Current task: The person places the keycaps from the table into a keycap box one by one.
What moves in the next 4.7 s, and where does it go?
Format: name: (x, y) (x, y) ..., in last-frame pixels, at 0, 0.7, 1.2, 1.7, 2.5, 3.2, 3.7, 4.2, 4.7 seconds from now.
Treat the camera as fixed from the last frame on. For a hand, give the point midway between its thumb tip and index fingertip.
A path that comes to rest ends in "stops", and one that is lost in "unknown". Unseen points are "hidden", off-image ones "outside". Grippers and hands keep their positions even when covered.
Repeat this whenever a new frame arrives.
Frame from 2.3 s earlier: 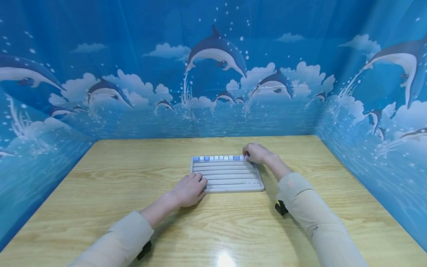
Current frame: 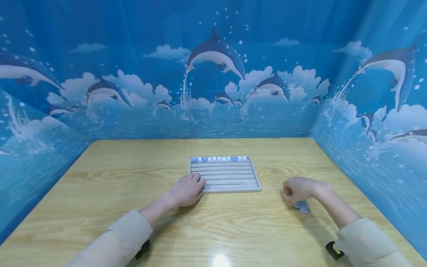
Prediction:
white keycap: (296, 205) hidden hidden (278, 177) (267, 164) (251, 158) (236, 159) (227, 163) (219, 162)
right hand: (288, 202) (292, 202) (281, 190) (275, 178) (265, 164) (248, 160) (233, 160) (224, 164) (215, 164)

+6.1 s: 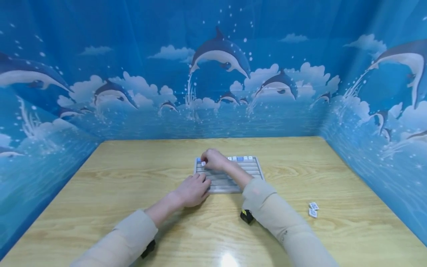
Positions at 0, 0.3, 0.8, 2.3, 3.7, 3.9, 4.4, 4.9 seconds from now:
right hand: (202, 164) (200, 164) (199, 164) (199, 163) (199, 160) (205, 159) (224, 154) (251, 151)

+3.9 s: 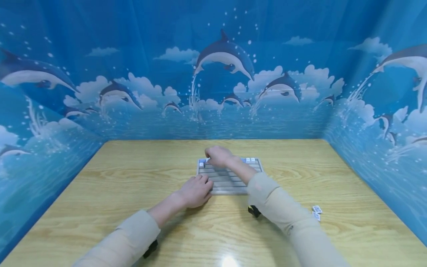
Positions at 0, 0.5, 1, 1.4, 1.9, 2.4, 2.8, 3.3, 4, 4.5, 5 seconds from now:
white keycap: (317, 210) (317, 210) (317, 210) (317, 210) (317, 210) (312, 202) (308, 196) (303, 189) (285, 177) (270, 173) (261, 172)
right hand: (207, 160) (227, 155) (254, 153) (282, 167) (309, 201) (312, 209) (312, 202) (301, 191) (283, 177) (269, 172) (257, 173)

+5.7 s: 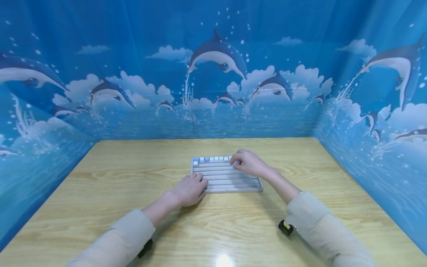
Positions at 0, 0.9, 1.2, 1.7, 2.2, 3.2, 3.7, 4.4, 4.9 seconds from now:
white keycap: (236, 164) (218, 161) (212, 161) (205, 163) (201, 162) stops
right hand: (231, 166) (215, 161) (209, 162) (204, 164) (201, 163) (200, 163) (200, 162) (202, 161) (221, 161)

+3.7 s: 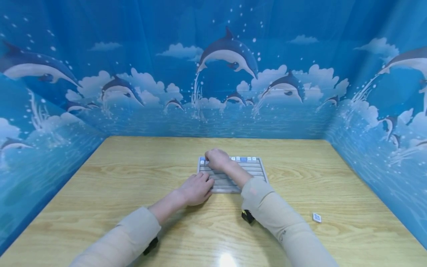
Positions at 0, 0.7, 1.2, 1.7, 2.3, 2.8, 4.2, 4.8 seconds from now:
white keycap: (317, 218) (317, 218) (317, 218) (317, 218) (317, 218) (317, 218) (309, 208) (293, 193)
right hand: (207, 162) (209, 161) (228, 161) (251, 165) (274, 173) (299, 196) (311, 209) (292, 196)

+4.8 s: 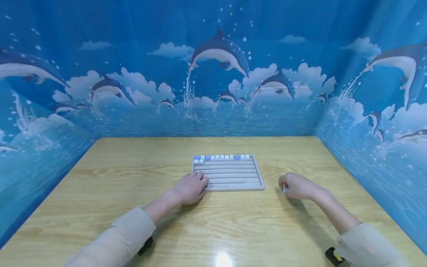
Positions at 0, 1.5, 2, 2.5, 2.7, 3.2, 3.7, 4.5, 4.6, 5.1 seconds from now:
white keycap: (285, 189) (251, 174) (241, 168) (232, 166) (229, 165) (221, 163) (217, 162) (212, 160) (211, 160) (208, 159)
right hand: (284, 191) (249, 175) (238, 169) (229, 167) (224, 166) (217, 164) (213, 163) (210, 161) stops

